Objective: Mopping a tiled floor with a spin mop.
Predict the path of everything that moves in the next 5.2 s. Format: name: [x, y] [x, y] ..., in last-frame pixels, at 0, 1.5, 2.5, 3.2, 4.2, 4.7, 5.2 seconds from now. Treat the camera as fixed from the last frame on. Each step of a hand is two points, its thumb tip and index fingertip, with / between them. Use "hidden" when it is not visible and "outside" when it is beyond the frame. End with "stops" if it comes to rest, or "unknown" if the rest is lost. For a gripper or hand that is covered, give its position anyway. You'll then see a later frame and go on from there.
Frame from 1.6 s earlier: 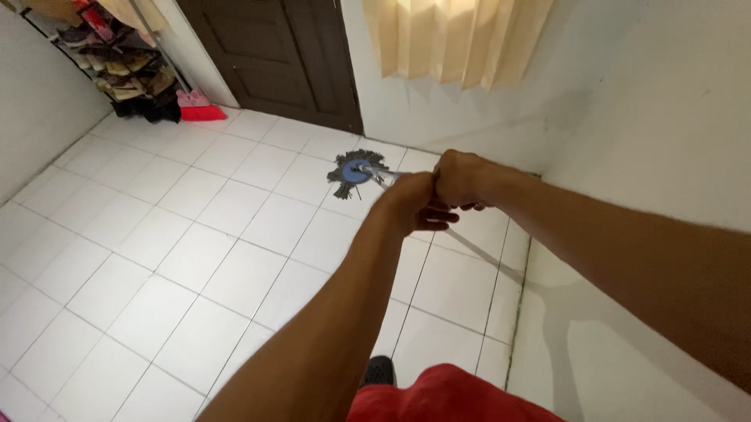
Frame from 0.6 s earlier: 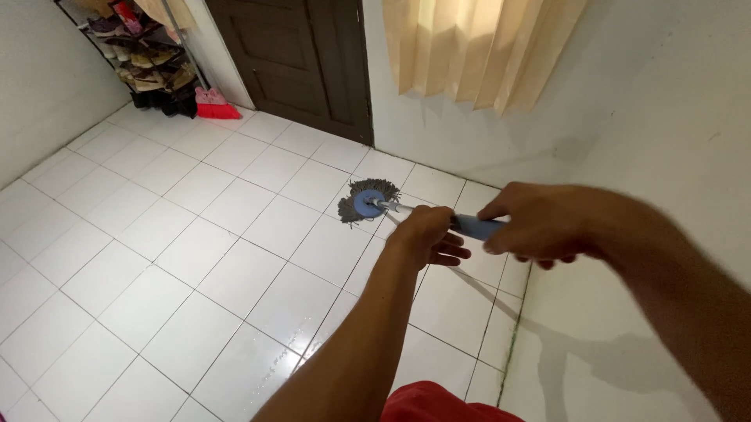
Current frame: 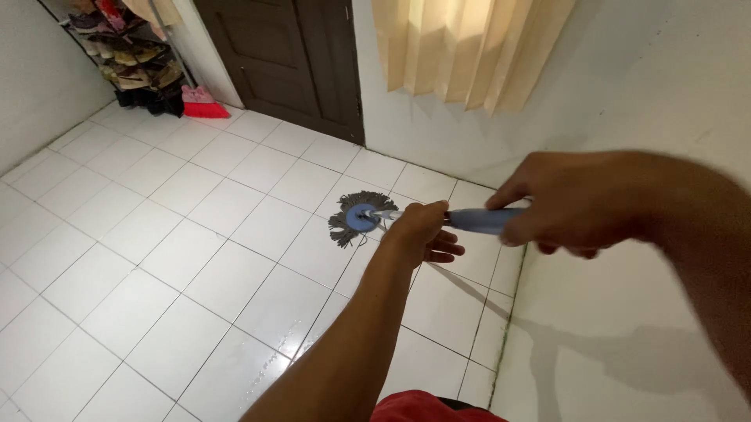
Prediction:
spin mop with blue handle: [390, 216] [406, 220] [418, 211] [436, 214] [421, 210] [388, 214] [389, 225]
left hand: [445, 203]/[448, 219] [462, 197]/[463, 217] [483, 207]/[483, 227] [495, 223]/[495, 235] [467, 232]/[470, 240] [423, 231]/[424, 235] [419, 246]/[419, 248]
right hand: [511, 243]/[509, 224] [531, 231]/[536, 224] [498, 233]/[519, 252] [503, 259]/[511, 249] [456, 255]/[462, 262] [421, 278]/[438, 266] [418, 288]/[426, 274]

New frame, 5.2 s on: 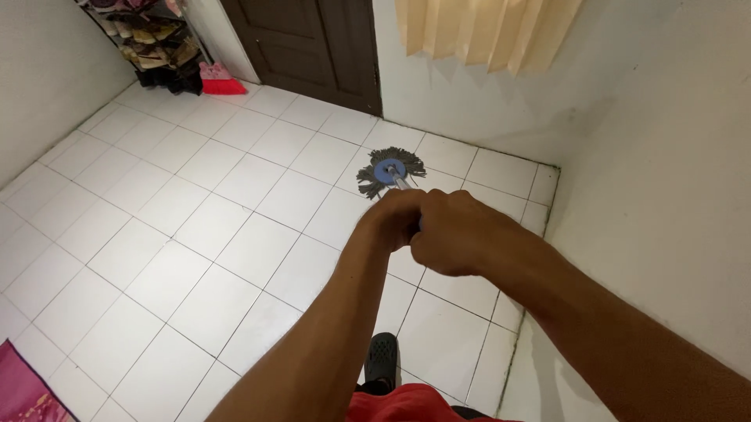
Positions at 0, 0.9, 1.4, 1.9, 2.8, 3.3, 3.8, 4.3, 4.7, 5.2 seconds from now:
spin mop with blue handle: [401, 184] [434, 199] [445, 212] [426, 187] [432, 202] [451, 240] [452, 246] [423, 210] [409, 168] [424, 186]
left hand: [432, 206]/[432, 209] [469, 224]/[471, 240] [499, 275]/[498, 287] [463, 239]/[463, 263] [474, 240]/[476, 266] [510, 314]/[510, 326] [497, 294]/[501, 321] [466, 254]/[471, 274] [421, 218]/[424, 229] [440, 229]/[442, 242]
right hand: [430, 242]/[438, 230] [484, 269]/[489, 276] [514, 338]/[521, 344] [466, 249]/[468, 265] [473, 284]/[471, 298] [532, 408]/[546, 401] [501, 364]/[506, 372] [466, 293]/[461, 288] [447, 220]/[454, 226] [477, 269]/[487, 245]

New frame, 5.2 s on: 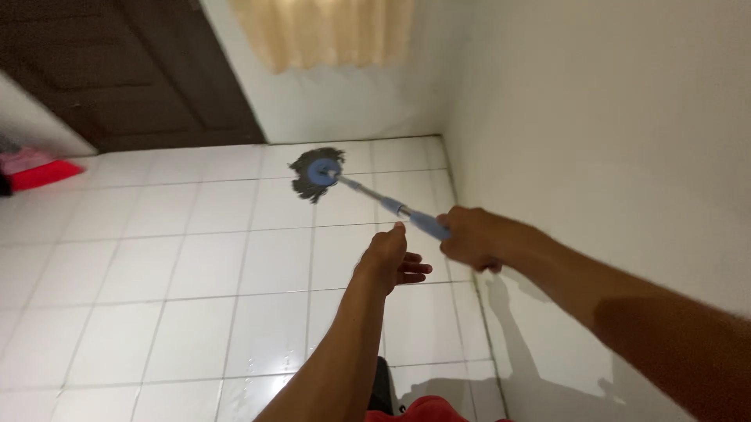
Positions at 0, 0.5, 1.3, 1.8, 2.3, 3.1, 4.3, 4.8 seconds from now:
spin mop with blue handle: [370, 193] [387, 230] [398, 235] [383, 211] [388, 191] [393, 254] [371, 204] [370, 181]
left hand: [398, 226]/[402, 237] [451, 260]/[450, 268] [439, 265]/[439, 275] [395, 241]/[408, 253] [381, 228]/[388, 239] [409, 256]/[408, 272] [367, 252]/[367, 263] [360, 233]/[361, 245]
right hand: [454, 247]/[447, 222] [489, 334]/[482, 309] [459, 333]/[449, 327] [393, 238]/[401, 257] [404, 212]/[410, 224] [433, 344]/[451, 389] [392, 227]/[399, 233] [395, 196]/[397, 202]

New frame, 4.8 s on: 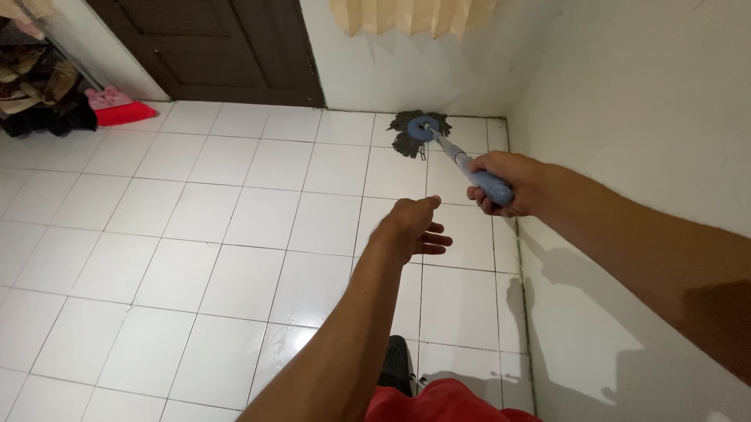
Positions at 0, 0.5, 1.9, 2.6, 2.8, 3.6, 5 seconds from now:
spin mop with blue handle: [448, 147] [435, 190] [453, 170] [460, 177] [459, 198] [489, 224] [500, 184]
left hand: [434, 198]/[430, 211] [451, 211]/[449, 235] [444, 219]/[441, 227] [469, 206]/[472, 221] [479, 211]/[481, 228] [502, 236]/[489, 248] [505, 219]/[495, 231]
right hand: [474, 165]/[473, 172] [441, 252]/[434, 275] [477, 196]/[479, 205] [490, 222]/[485, 237] [504, 267]/[497, 291] [540, 310]/[536, 370] [545, 222]/[547, 235]

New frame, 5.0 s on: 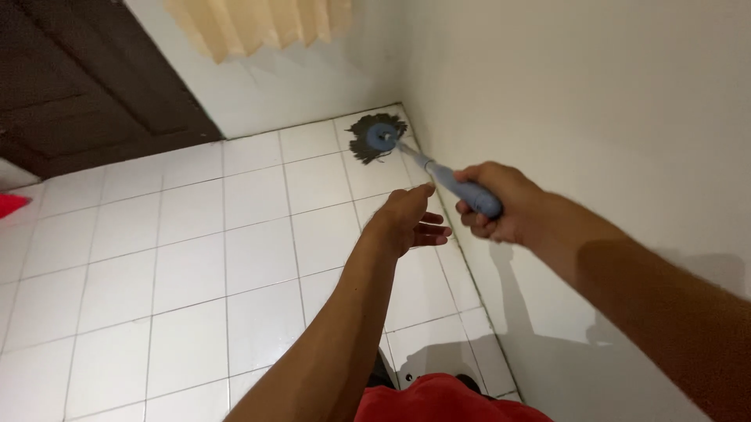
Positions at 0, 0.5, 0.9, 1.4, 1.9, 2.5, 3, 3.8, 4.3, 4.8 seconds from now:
spin mop with blue handle: [414, 155] [394, 204] [390, 207] [424, 183] [444, 145] [430, 138] [424, 173] [392, 206] [392, 182] [376, 154]
left hand: [429, 186]/[427, 200] [429, 224]/[433, 233] [424, 228]/[424, 238] [452, 202]/[459, 217] [460, 192]/[466, 206] [442, 184]/[444, 199] [448, 189]/[450, 209] [445, 230]/[447, 240] [431, 216]/[437, 221] [397, 204]/[398, 208]
right hand: [462, 176]/[468, 188] [472, 284]/[476, 327] [468, 289]/[469, 336] [498, 229]/[491, 249] [491, 151]/[495, 163] [470, 153]/[469, 166] [475, 227]/[482, 246] [501, 292]/[507, 302] [455, 203]/[466, 223] [412, 165]/[415, 175]

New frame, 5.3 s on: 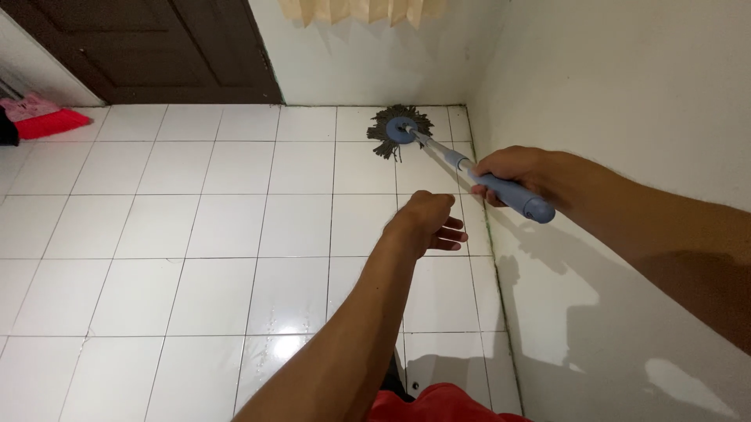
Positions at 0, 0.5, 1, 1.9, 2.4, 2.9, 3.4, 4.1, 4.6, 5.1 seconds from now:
spin mop with blue handle: [438, 148] [444, 174] [458, 222] [501, 216] [497, 160] [507, 137] [484, 175] [478, 216] [479, 214] [504, 164]
left hand: [446, 199]/[442, 204] [455, 203]/[456, 218] [496, 269]/[498, 275] [524, 247]/[512, 267] [519, 217]/[506, 236] [506, 204]/[494, 216] [506, 211]/[506, 231] [509, 248]/[507, 257] [507, 229]/[509, 251] [510, 219]/[499, 229]
right hand: [474, 170]/[479, 179] [481, 210]/[479, 221] [524, 309]/[517, 312] [569, 256]/[556, 282] [535, 184]/[535, 201] [544, 150]/[550, 167] [526, 213]/[515, 223] [539, 312]/[537, 313] [530, 304]/[536, 277] [547, 183]/[548, 189]

